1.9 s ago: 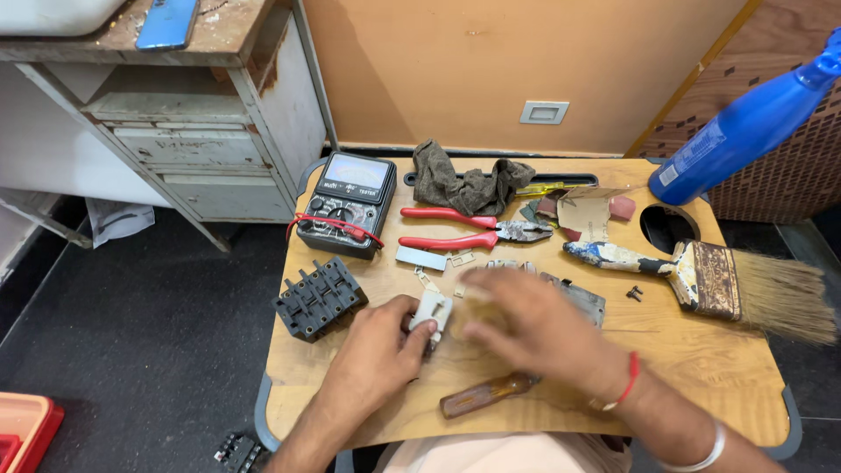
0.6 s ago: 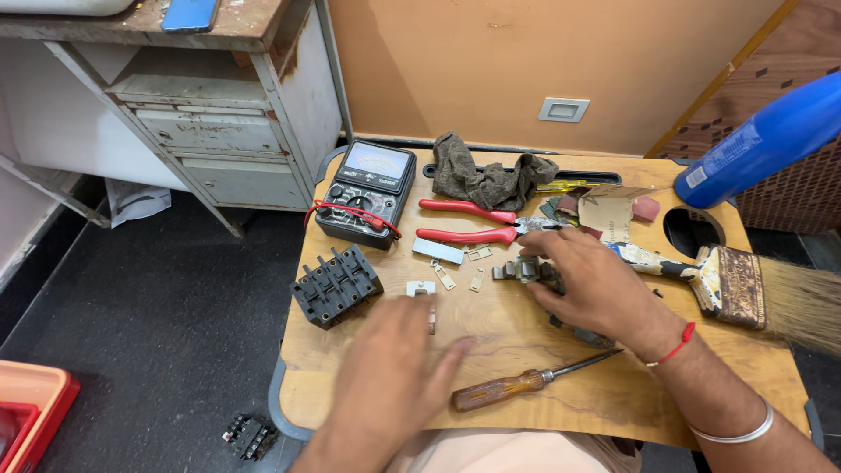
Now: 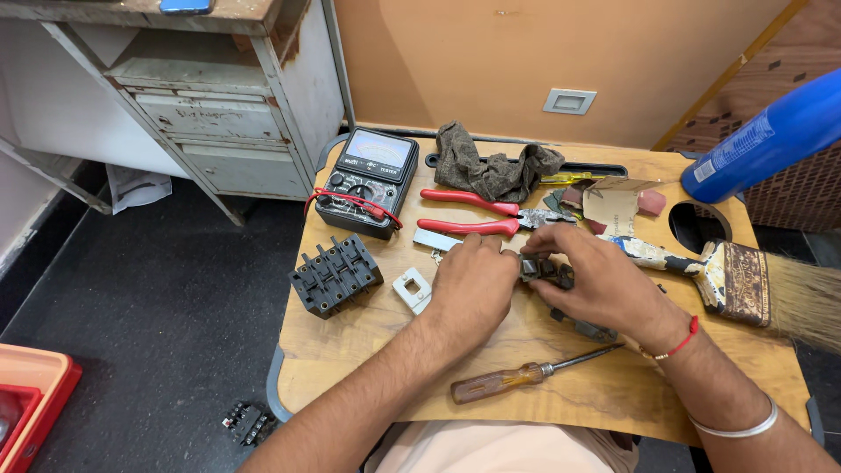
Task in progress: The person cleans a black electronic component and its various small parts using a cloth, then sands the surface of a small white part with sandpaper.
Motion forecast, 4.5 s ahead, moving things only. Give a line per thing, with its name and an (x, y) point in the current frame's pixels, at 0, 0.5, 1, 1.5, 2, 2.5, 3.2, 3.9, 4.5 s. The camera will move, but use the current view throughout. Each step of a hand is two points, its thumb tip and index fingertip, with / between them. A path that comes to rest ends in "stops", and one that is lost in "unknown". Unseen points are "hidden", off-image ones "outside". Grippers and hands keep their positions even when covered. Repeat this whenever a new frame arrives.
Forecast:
white plastic coil with wires: (413, 289) (413, 289) (413, 289) (416, 296) (419, 302) (421, 304) (462, 317) (501, 321) (442, 299)
small square metal frame: (531, 267) (547, 260) (654, 313) (648, 319) (650, 322) stops
screwdriver with amber handle: (522, 376) (522, 376) (522, 376) (522, 376) (522, 376) (507, 372) (544, 359) stops
left hand: (495, 284)/(497, 271) (500, 278)/(499, 272) (489, 274)/(493, 263) (474, 323)/(438, 243) (433, 348)/(418, 275) (404, 343)/(412, 293) (444, 310)/(473, 320) (506, 345)/(508, 309) (445, 312)/(440, 288)
right hand: (534, 287)/(534, 246) (553, 283)/(563, 243) (651, 335)/(659, 311) (665, 339)/(656, 319) (563, 352)/(562, 324) (520, 394)/(499, 358) (566, 356)/(565, 320) (518, 333)/(521, 290) (578, 217)/(559, 199)

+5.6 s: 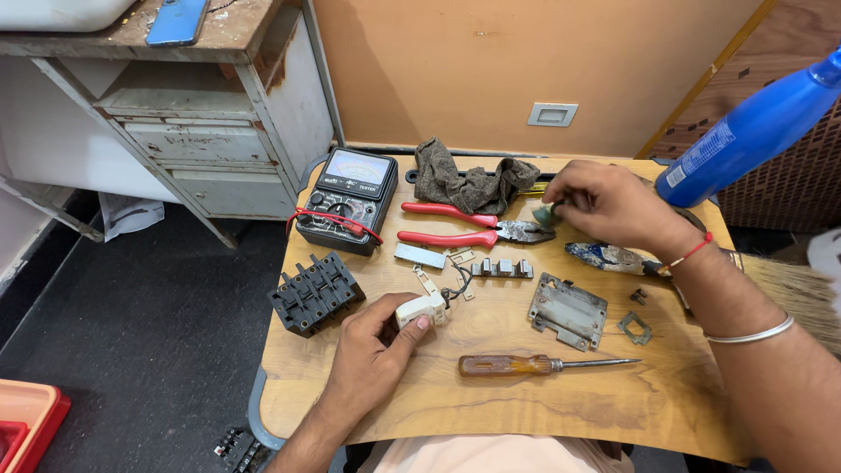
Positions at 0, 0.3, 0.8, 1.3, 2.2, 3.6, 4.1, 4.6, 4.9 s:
white plastic coil with wires: (420, 311) (421, 309) (451, 309) (476, 296) (500, 284) (505, 294) (508, 297) (491, 290) (487, 279)
grey-green sandpaper piece: (549, 212) (552, 190) (581, 273) (515, 332) (526, 263) (522, 299) (526, 292) (595, 266) (607, 301)
left hand: (426, 323)/(423, 302) (427, 322)/(422, 302) (448, 322)/(451, 291) (474, 320)/(462, 280) (492, 318)/(482, 277) (490, 319)/(491, 276) (497, 321)/(498, 284) (493, 310)/(482, 282) (501, 287)/(485, 264)
right hand: (560, 211)/(551, 196) (572, 186)/(558, 169) (615, 271)/(601, 255) (529, 301)/(529, 286) (541, 257)/(553, 247) (542, 259)/(556, 258) (549, 244)/(565, 236) (608, 228)/(632, 220) (617, 257)/(593, 262)

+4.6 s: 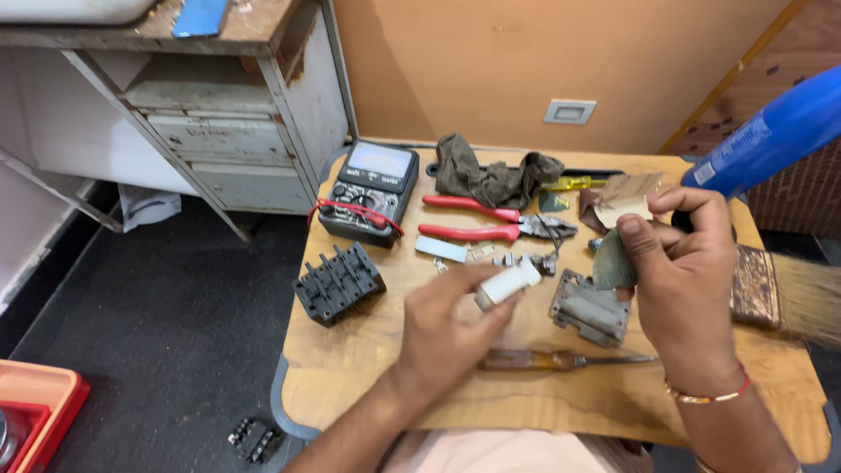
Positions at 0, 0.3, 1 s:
white plastic coil with wires: (507, 284) (503, 273) (530, 298)
grey-green sandpaper piece: (612, 261) (623, 296) (555, 294)
left hand: (509, 304)/(498, 276) (517, 281)/(502, 259) (560, 318)/(556, 261)
right hand: (625, 224)/(650, 216) (634, 253)/(610, 258) (557, 261)/(569, 269)

